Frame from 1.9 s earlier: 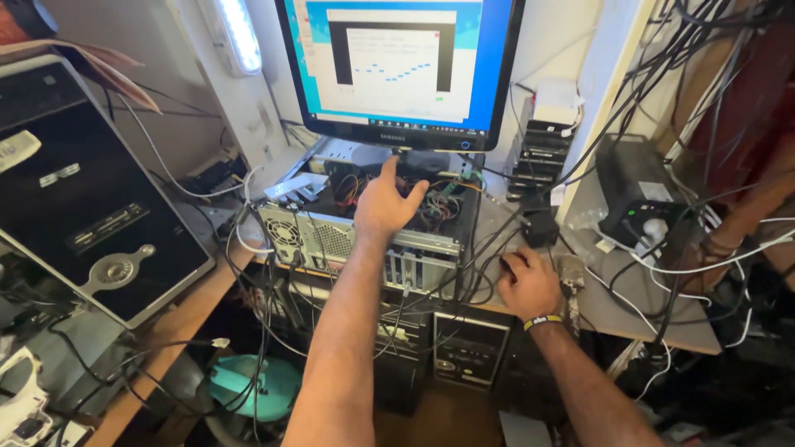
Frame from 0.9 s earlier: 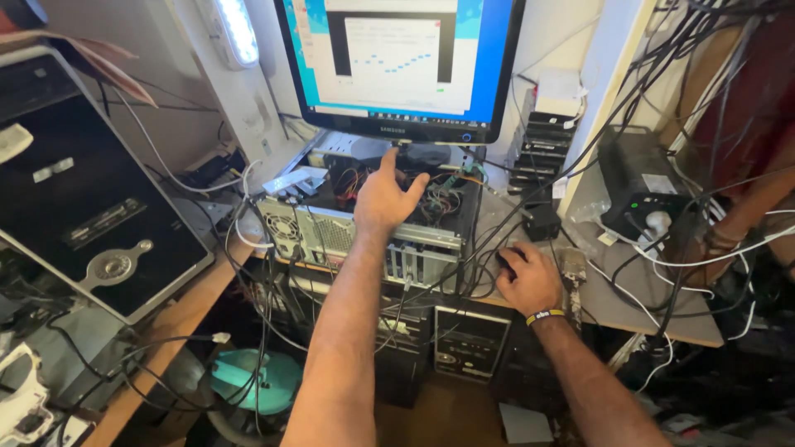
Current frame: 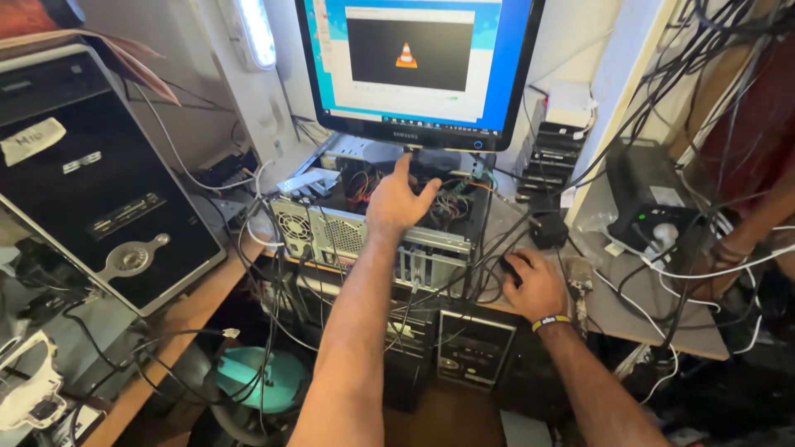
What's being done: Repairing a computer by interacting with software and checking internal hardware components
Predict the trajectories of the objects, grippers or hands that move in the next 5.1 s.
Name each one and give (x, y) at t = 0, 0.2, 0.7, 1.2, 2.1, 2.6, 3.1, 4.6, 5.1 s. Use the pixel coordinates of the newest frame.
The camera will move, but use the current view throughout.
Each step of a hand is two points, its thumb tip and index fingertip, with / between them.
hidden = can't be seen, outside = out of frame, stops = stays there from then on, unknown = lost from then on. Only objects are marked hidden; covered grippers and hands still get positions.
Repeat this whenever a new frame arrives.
left hand: (436, 183)/(408, 157) (435, 182)/(409, 156) (436, 183)/(410, 157) (438, 184)/(410, 157) (439, 184)/(411, 157) (436, 182)/(410, 157) (438, 183)/(411, 155) (439, 184)/(423, 188) (441, 183)/(423, 186)

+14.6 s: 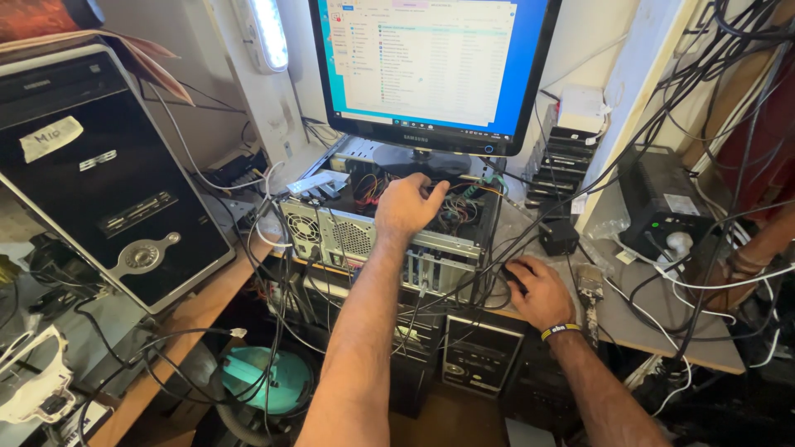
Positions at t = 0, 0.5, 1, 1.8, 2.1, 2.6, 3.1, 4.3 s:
left hand: (446, 185)/(431, 186) (447, 186)/(431, 186) (433, 179)/(420, 183) (429, 184)/(419, 188) (433, 188)/(419, 192) (442, 186)/(427, 187) stops

